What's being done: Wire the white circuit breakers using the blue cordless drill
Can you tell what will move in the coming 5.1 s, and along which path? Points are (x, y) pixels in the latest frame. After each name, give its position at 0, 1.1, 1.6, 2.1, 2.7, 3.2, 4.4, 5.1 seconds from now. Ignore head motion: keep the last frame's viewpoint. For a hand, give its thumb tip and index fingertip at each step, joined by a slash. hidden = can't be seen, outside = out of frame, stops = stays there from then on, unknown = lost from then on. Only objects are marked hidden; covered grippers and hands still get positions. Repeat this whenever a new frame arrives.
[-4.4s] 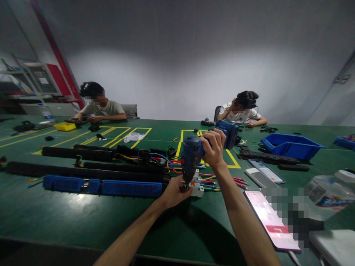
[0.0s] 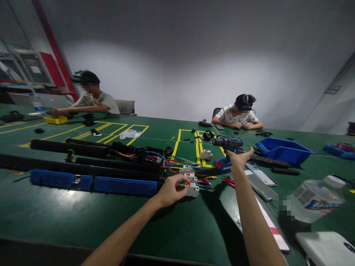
short red wire: (229, 183) (226, 179) (225, 180) (226, 180) (226, 178) hidden (201, 191) (201, 190)
left hand: (187, 188)/(190, 183) (188, 188)/(190, 183) (186, 180)/(187, 180) (186, 179)/(187, 179) (186, 178)/(187, 179) (185, 177)/(186, 179) (196, 195)/(198, 190) (193, 190)/(195, 189)
right hand: (228, 149)/(250, 148) (229, 184)/(223, 175) (230, 183)/(224, 178) (230, 180)/(225, 178) (230, 179)/(225, 174) (228, 184)/(225, 180) (204, 200)/(197, 186) (206, 203)/(200, 191)

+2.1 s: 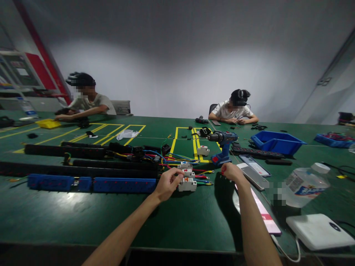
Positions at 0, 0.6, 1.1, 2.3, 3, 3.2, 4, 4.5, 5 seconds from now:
short red wire: (222, 174) (222, 172) hidden (197, 184) (198, 184) (198, 182) (197, 178) (196, 181) (203, 186)
left hand: (183, 174)/(184, 175) (183, 173)/(184, 174) (182, 173)/(184, 174) (194, 189)/(195, 184) (190, 184)/(192, 183) (189, 184)/(192, 182) (186, 179)/(187, 179) (188, 180)/(188, 180) (191, 185)/(190, 180)
right hand: (226, 173)/(221, 171) (226, 172)/(222, 167) (224, 177)/(221, 173) (201, 192)/(194, 180) (202, 195)/(197, 185) (203, 191)/(198, 184) (205, 181)/(202, 181) (203, 183)/(202, 188) (208, 184)/(211, 191)

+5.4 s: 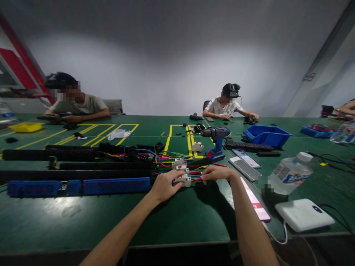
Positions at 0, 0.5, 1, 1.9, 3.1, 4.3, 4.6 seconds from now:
left hand: (182, 182)/(186, 173) (182, 182)/(186, 173) (182, 182)/(186, 173) (181, 179)/(184, 171) (199, 197)/(198, 180) stops
right hand: (201, 179)/(205, 185) (199, 179)/(201, 180) (198, 182)/(204, 181) (206, 182)/(211, 179) (205, 182)/(206, 177) (202, 159)/(205, 159) (215, 150)/(220, 146)

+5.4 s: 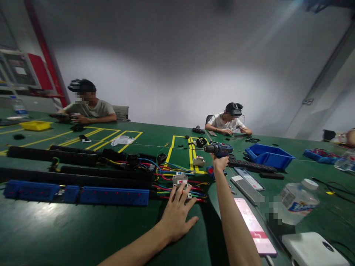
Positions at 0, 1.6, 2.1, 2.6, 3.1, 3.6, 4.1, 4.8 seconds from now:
blue cordless drill: (219, 156) (232, 154) (219, 153) (219, 154) (213, 154) stops
right hand: (211, 153)/(225, 155) (223, 142)/(239, 137) (219, 145)/(222, 138) (217, 145)/(220, 138) (210, 145)/(210, 140) (210, 146)/(207, 142) stops

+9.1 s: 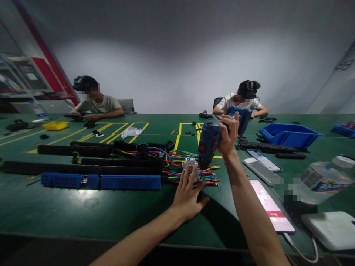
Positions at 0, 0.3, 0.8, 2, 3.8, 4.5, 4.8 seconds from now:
blue cordless drill: (219, 134) (219, 134) (220, 135) hidden (240, 139) (236, 143) (235, 143)

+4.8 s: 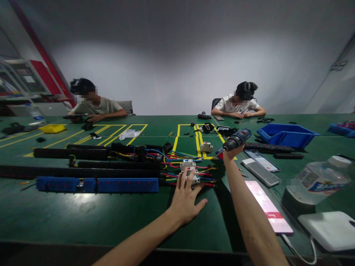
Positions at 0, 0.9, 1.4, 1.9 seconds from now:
blue cordless drill: (233, 144) (227, 139) stops
right hand: (231, 138)/(240, 136) (226, 148)/(233, 139) (222, 150)/(235, 140) (213, 157)/(218, 147)

